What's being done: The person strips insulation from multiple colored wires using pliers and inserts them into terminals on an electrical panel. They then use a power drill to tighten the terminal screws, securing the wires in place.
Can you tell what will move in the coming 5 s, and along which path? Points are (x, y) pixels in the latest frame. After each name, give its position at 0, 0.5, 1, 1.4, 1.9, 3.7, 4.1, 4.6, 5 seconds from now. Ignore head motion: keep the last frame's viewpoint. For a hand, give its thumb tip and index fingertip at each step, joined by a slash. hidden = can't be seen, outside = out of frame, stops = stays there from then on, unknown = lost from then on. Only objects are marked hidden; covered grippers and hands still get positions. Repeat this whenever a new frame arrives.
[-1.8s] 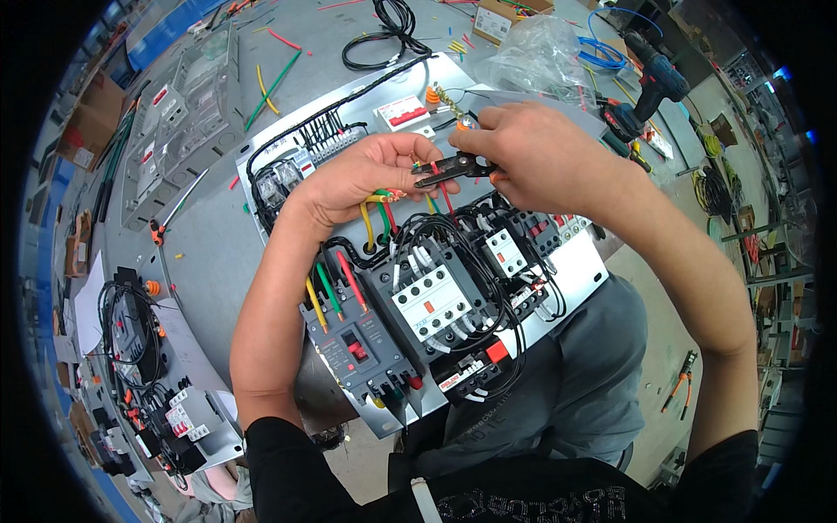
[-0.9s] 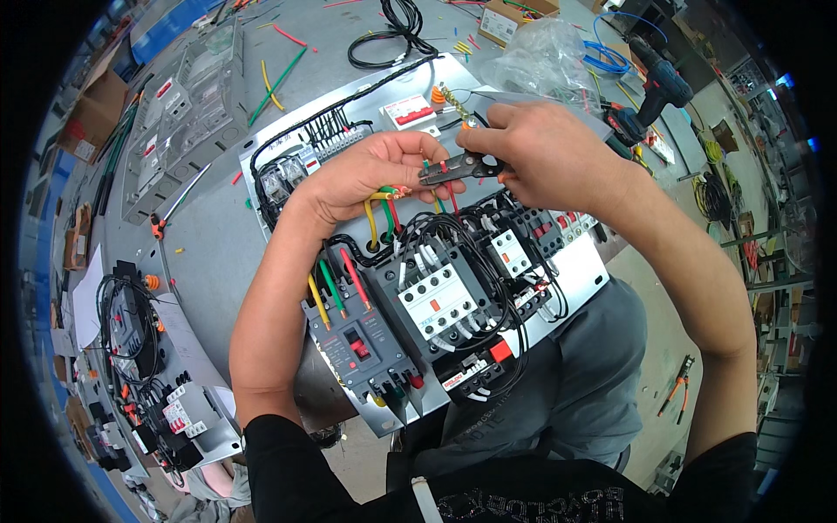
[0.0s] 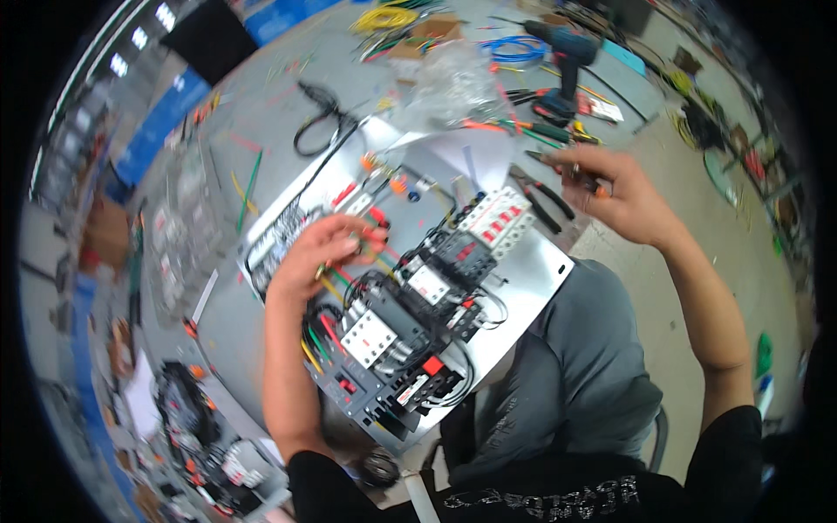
black wire stripper with orange handles: (578, 173) (567, 232) (534, 277) (576, 235) (544, 188) (498, 172) stops
left hand: (354, 241)/(369, 226) (535, 351)/(534, 311) (479, 366)/(509, 340) (506, 246)/(445, 206) (479, 198)/(462, 177) (496, 204)/(480, 198) (502, 207)/(481, 193) (502, 209)/(479, 187) (504, 208)/(480, 186)
right hand: (571, 191)/(552, 156) (566, 247)/(557, 226) (551, 287)/(534, 269) (583, 260)/(566, 239) (551, 205)/(537, 183) (514, 179)/(513, 165) (511, 182)/(514, 167) (509, 184)/(512, 167) (518, 182)/(504, 161)

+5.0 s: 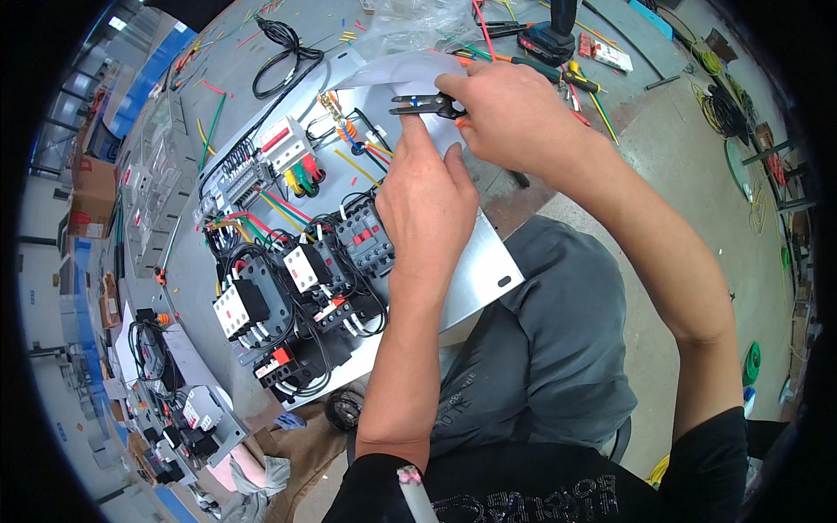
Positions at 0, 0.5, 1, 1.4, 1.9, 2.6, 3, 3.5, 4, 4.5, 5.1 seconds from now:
black wire stripper with orange handles: (446, 106) (446, 107) (448, 106) (452, 105) (450, 104) (466, 56) (548, 59) (543, 141) (541, 149) (460, 108) (441, 102)
left hand: (450, 151)/(421, 123) (451, 153)/(420, 124) (453, 151)/(422, 123) (454, 153)/(419, 117) (456, 151)/(418, 116) (462, 151)/(418, 119) (456, 149)/(399, 113) (443, 176)/(393, 147) (432, 160)/(395, 145) (420, 138)/(401, 116) (428, 147)/(409, 119)
right hand: (473, 121)/(457, 94) (468, 125)/(467, 105) (468, 122)/(466, 101) (470, 118)/(470, 99) (470, 117)/(465, 98) (488, 54)/(482, 39) (526, 81)/(510, 54) (539, 162)/(528, 130) (543, 170)/(530, 138) (475, 126)/(478, 107) (453, 120)/(461, 102)

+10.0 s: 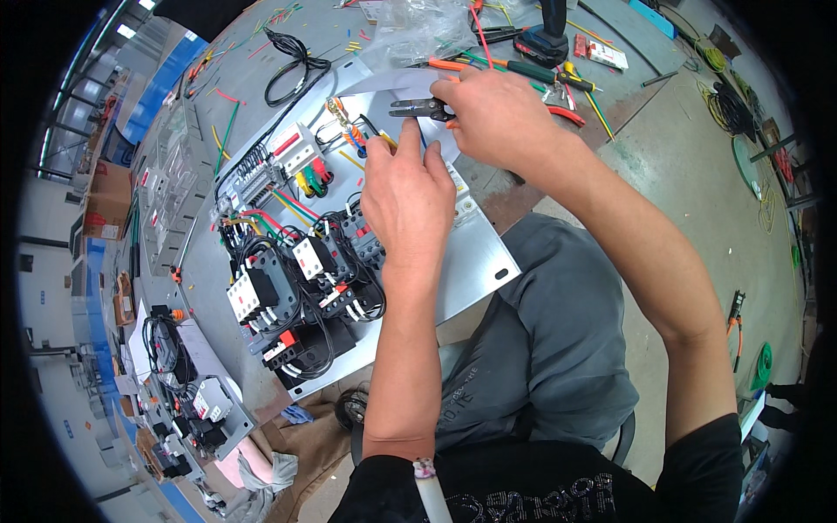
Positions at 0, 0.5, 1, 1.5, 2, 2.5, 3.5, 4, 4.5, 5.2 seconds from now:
black wire stripper with orange handles: (439, 109) (440, 107) (445, 117) (444, 122) (444, 121) (443, 121) (445, 122) (443, 122) (444, 118) outside
left hand: (433, 147)/(411, 126) (433, 146)/(412, 126) (420, 128)/(416, 135) (422, 127)/(415, 138) (421, 130)/(416, 139) (420, 131)/(415, 142) (421, 127)/(414, 141) (421, 131)/(418, 139) (420, 131)/(417, 139) (417, 132)/(406, 135)
right hand: (457, 121)/(459, 105) (461, 114)/(457, 100) (467, 131)/(453, 102) (466, 135)/(455, 111) (460, 133)/(463, 115) (463, 128)/(460, 110) (468, 137)/(457, 109) (466, 138)/(456, 112) (464, 125)/(462, 109) (515, 19)/(514, 13)

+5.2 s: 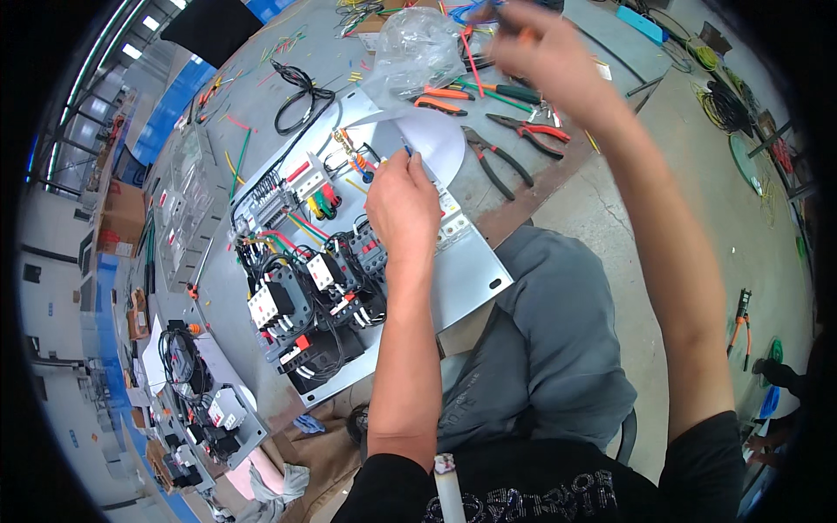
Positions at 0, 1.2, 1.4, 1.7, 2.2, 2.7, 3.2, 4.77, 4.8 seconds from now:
black wire stripper with orange handles: (507, 22) (433, 158) (433, 159) (431, 158) (430, 156) (431, 157) (432, 155) (444, 123) (441, 119)
left hand: (416, 157)/(407, 159) (448, 196)/(418, 169) (447, 195)/(417, 167) (446, 197)/(415, 165) (445, 196)/(416, 165) (446, 189)/(416, 165) (449, 195)/(416, 165) (381, 180)/(391, 179) (382, 174)/(393, 176)
right hand: (493, 51)/(494, 44) (450, 170)/(445, 146) (450, 171)/(445, 145) (451, 172)/(444, 147) (452, 168)/(444, 142) (452, 169)/(443, 146) (452, 165)/(441, 144) (452, 140)/(436, 119) (449, 136)/(432, 118)

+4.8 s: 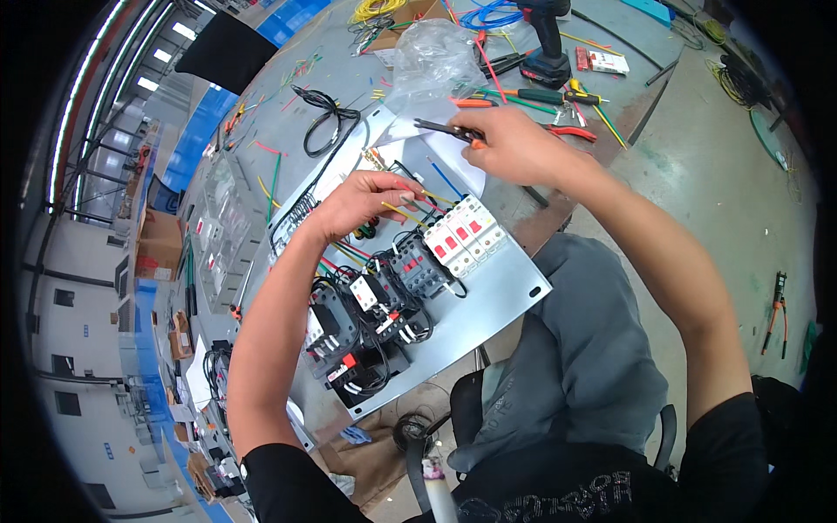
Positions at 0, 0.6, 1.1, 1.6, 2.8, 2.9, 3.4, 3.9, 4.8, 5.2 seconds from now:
black wire stripper with orange handles: (464, 133) (440, 124) (436, 163) (438, 163) (444, 164) (444, 164) (444, 164) (446, 163) outside (459, 156)
left hand: (413, 192)/(424, 192) (415, 174)/(430, 176) (418, 177)/(435, 178) (423, 179)/(437, 182) (425, 180)/(440, 182) (425, 181)/(440, 183) (428, 180)/(442, 185) (427, 179)/(440, 184) (431, 176)/(446, 182) (422, 191)/(433, 186)
right hand: (474, 150)/(456, 132) (448, 133)/(438, 124) (458, 167)/(442, 150) (458, 164)/(446, 151) (464, 167)/(440, 150) (468, 168)/(437, 148) (463, 167)/(446, 151) (473, 164)/(435, 146) (469, 1)/outside (466, 177)/(450, 161)

